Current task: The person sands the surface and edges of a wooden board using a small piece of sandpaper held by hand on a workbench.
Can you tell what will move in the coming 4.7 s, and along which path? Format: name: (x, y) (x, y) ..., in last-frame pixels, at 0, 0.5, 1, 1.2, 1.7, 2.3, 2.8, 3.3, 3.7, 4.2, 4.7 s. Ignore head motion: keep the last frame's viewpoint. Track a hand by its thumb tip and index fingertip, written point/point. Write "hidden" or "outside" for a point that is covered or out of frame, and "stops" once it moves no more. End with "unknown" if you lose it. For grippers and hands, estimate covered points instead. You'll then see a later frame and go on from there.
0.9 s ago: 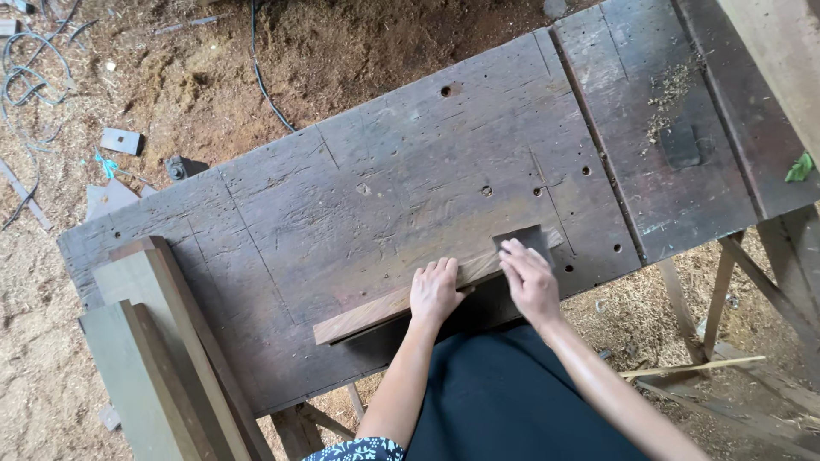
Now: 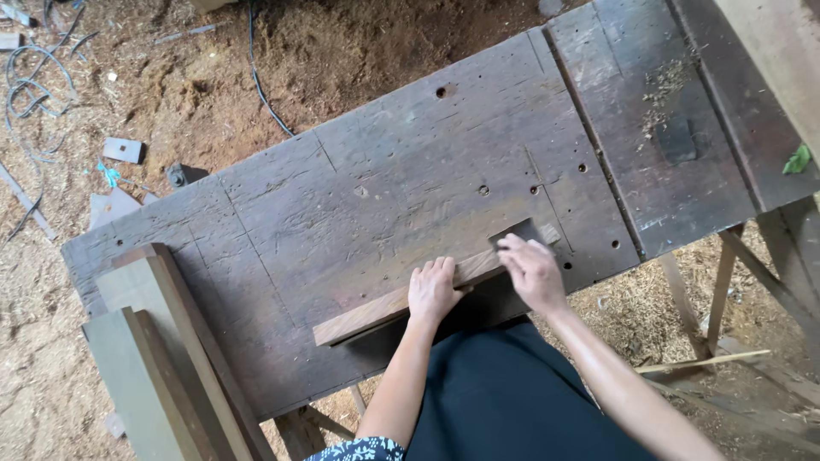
small dark piece of sandpaper: (515, 239) (523, 245) (477, 268) (526, 241) (483, 259) (472, 267) (514, 239) (467, 269) (476, 254) (465, 259) (490, 237)
left hand: (469, 290)/(452, 272) (465, 294)/(447, 274) (456, 288)/(448, 273) (464, 293)/(447, 275) (450, 288)/(447, 271) (452, 280)/(447, 267) (461, 293)/(439, 275) (458, 286)/(445, 272) (464, 290)/(444, 270) stops
right hand: (502, 257)/(498, 251) (505, 261)/(504, 242) (469, 296)/(461, 275) (502, 257)/(501, 239) (475, 289)/(467, 271) (468, 298)/(460, 280) (501, 252)/(497, 246) (464, 292)/(459, 281) (476, 270)/(475, 264) (466, 281)/(469, 277) (489, 248)/(492, 246)

